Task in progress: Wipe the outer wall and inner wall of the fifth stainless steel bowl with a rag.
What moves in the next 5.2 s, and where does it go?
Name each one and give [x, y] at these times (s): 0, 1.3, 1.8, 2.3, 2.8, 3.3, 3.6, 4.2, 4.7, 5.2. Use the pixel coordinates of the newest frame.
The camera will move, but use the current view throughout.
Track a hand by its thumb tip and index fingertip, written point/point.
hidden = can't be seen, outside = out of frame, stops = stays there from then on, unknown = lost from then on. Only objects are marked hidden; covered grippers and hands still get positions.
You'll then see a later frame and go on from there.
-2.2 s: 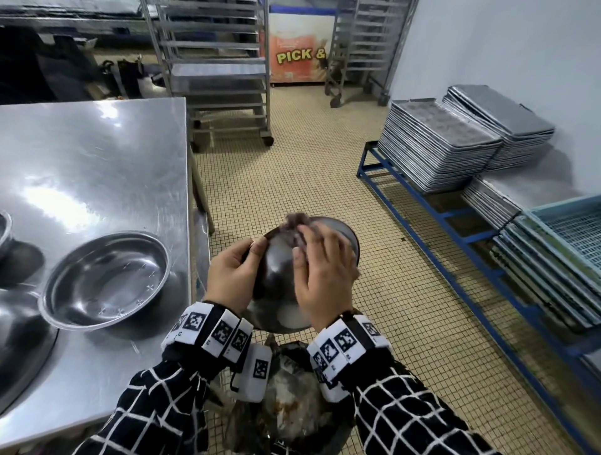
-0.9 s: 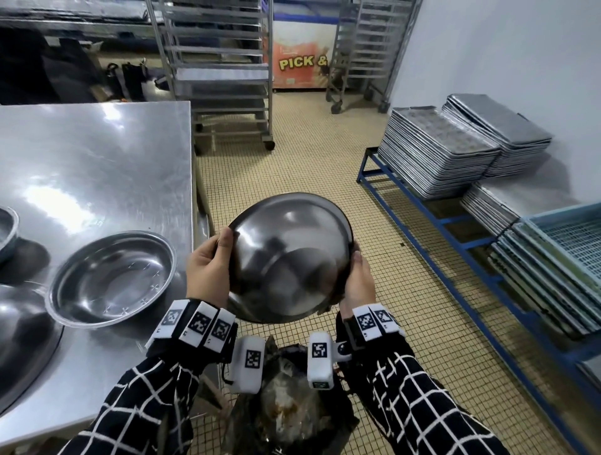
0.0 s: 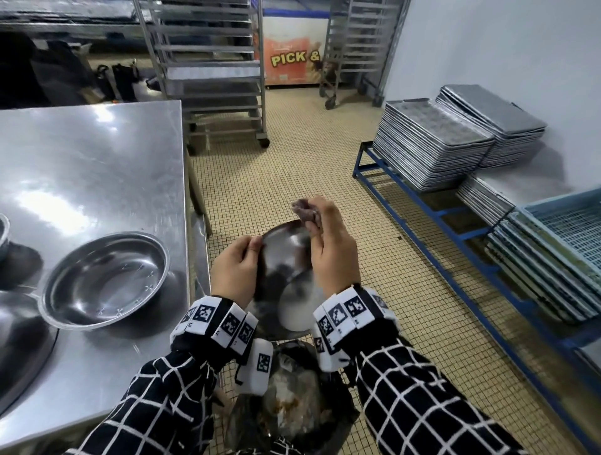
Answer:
stainless steel bowl with sticker: [289, 280] [297, 261] [312, 217] [271, 212] [302, 259] [297, 238] [293, 238] [294, 204] [298, 195] [283, 187]
dark gray-brown rag: [305, 211] [332, 299] [332, 285] [336, 277] [326, 236] [270, 281] [328, 232] [274, 261] [276, 238] [294, 228]
left hand: [258, 236]/[264, 249] [246, 226]/[246, 250] [285, 252]/[259, 225] [243, 246]/[244, 237] [264, 258]/[270, 255] [251, 244]/[257, 236] [248, 246]/[254, 241] [246, 232]/[249, 219] [253, 219]/[257, 214] [239, 202]/[241, 194]
right hand: [306, 226]/[306, 208] [355, 260]/[339, 266] [351, 255]/[351, 251] [335, 276]/[341, 254] [329, 242]/[334, 218] [282, 299]/[268, 277] [335, 245]/[330, 227] [288, 274]/[284, 264] [285, 255]/[280, 235] [295, 253]/[290, 227]

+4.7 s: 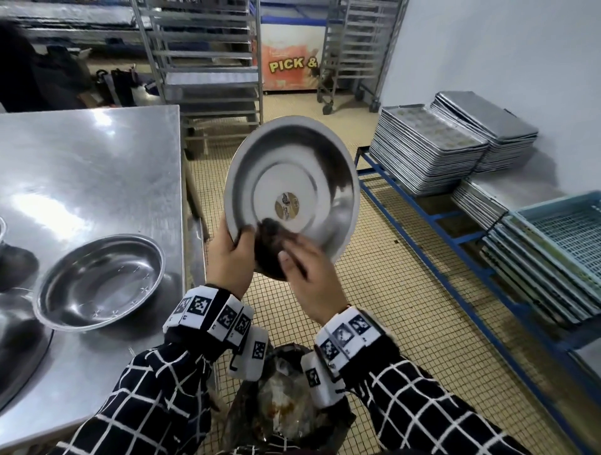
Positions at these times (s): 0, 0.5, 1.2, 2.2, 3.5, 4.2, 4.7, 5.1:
stainless steel bowl with sticker: [292, 197] [278, 190] [288, 203] [264, 197] [261, 202] [286, 217] [277, 187] [252, 189]
dark gray-brown rag: [270, 239] [289, 230] [332, 212] [326, 259] [255, 259] [354, 198] [351, 223] [336, 229]
left hand: [249, 221]/[252, 216] [234, 204]/[237, 197] [249, 214]/[254, 213] [242, 242]/[240, 236] [228, 243]/[232, 232] [246, 248]/[249, 249] [276, 240]/[251, 213] [230, 232]/[225, 215]
right hand: [279, 256]/[275, 237] [289, 254]/[285, 228] [320, 239]/[334, 213] [340, 219]/[328, 224] [268, 277]/[262, 263] [339, 205]/[349, 204] [328, 215]/[340, 214] [333, 226]/[330, 232]

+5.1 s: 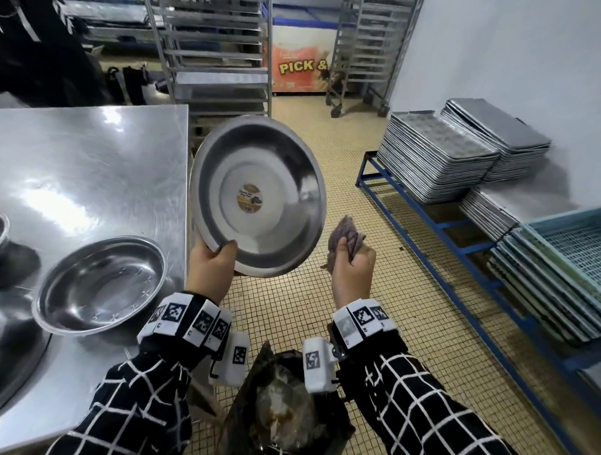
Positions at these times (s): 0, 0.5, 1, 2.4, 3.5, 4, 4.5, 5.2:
stainless steel bowl with sticker: [258, 196] [284, 191] [272, 190] [282, 193] [268, 215] [266, 192] [280, 220] [262, 174]
dark gray-brown rag: [344, 240] [261, 240] [265, 245] [359, 242] [317, 217] [269, 255] [357, 211] [343, 224]
left hand: [234, 240]/[230, 222] [232, 210]/[237, 208] [230, 204]/[232, 199] [285, 259]/[281, 252] [228, 247]/[229, 242] [228, 233]/[234, 226] [235, 252]/[237, 251] [265, 246]/[254, 236]
right hand: [341, 237]/[337, 243] [270, 265]/[273, 231] [267, 261]/[265, 235] [337, 231]/[338, 232] [307, 241]/[309, 219] [274, 280]/[274, 250] [343, 223]/[349, 215] [321, 219]/[330, 214]

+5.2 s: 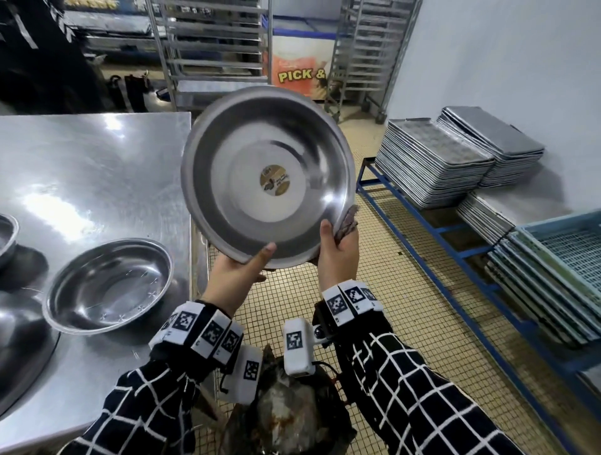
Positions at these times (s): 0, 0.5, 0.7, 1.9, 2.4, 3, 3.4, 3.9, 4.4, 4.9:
stainless steel bowl with sticker: [269, 177] [245, 207] [263, 220] [271, 210] [283, 233] [268, 181] [265, 216] [276, 220] [267, 197] [280, 217]
dark gray-brown rag: [346, 225] [321, 238] [250, 261] [320, 232] [358, 219] [335, 242] [302, 233] [299, 250] [260, 255] [341, 220]
left hand: [271, 246]/[261, 236] [218, 247]/[221, 244] [223, 235]/[227, 247] [232, 237]/[239, 242] [235, 236]/[232, 238] [256, 233]/[255, 231] [226, 238]/[233, 240] [231, 234]/[234, 247] [229, 227]/[232, 237] [238, 236]/[240, 249]
right hand: [325, 220]/[333, 216] [316, 244]/[316, 243] [259, 273]/[254, 247] [313, 246]/[328, 220] [342, 220]/[348, 234] [337, 227]/[331, 224] [299, 247]/[301, 233] [297, 269]/[299, 246] [266, 273]/[261, 253] [326, 234]/[343, 216]

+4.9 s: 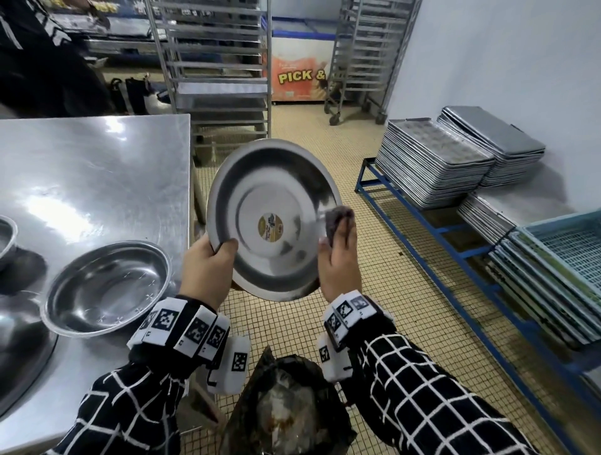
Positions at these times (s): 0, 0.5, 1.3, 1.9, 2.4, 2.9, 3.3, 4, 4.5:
stainless steel bowl with sticker: [275, 220] [283, 221] [260, 213] [249, 199] [258, 203] [259, 214] [281, 226] [287, 274] [280, 236]
dark gray-brown rag: [337, 221] [357, 242] [236, 259] [263, 253] [311, 228] [330, 247] [359, 235] [369, 246] [358, 244]
left hand: [233, 238]/[235, 252] [260, 252]/[244, 229] [221, 222]/[227, 230] [208, 211]/[213, 212] [225, 220]/[228, 215] [224, 231]/[227, 231] [264, 256]/[264, 259] [231, 263]/[241, 268] [239, 255]/[242, 263]
right hand: [322, 236]/[339, 217] [338, 241]/[342, 241] [238, 289]/[233, 255] [261, 267]/[260, 253] [306, 244]/[315, 224] [321, 234]/[319, 243] [341, 226]/[342, 242] [353, 235]/[354, 264] [358, 241]/[348, 246]

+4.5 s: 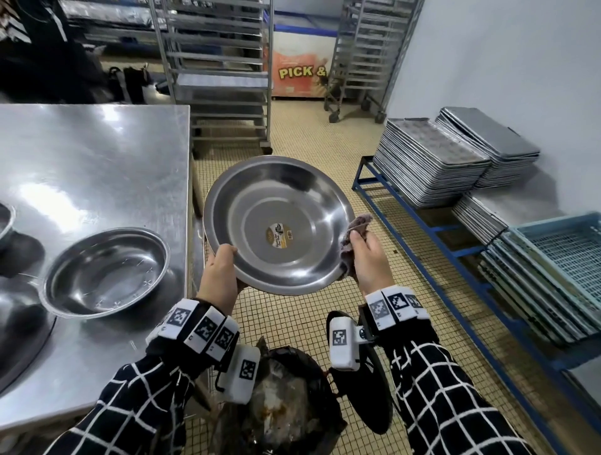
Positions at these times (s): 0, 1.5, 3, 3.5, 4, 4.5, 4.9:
stainless steel bowl with sticker: [279, 225] [288, 207] [271, 223] [284, 215] [259, 221] [261, 200] [214, 239]
dark gray-brown rag: [354, 235] [360, 233] [346, 235] [353, 230] [340, 220] [335, 226] [302, 235]
left hand: [238, 242]/[241, 250] [260, 235]/[268, 240] [223, 223]/[238, 226] [255, 236]/[249, 233] [202, 219]/[222, 221] [229, 223]/[239, 225] [135, 226]/[154, 221]
right hand: [354, 232]/[344, 238] [353, 222]/[357, 222] [334, 233]/[337, 231] [340, 228]/[345, 224] [330, 215]/[329, 217] [323, 219]/[329, 216] [286, 229]/[285, 230]

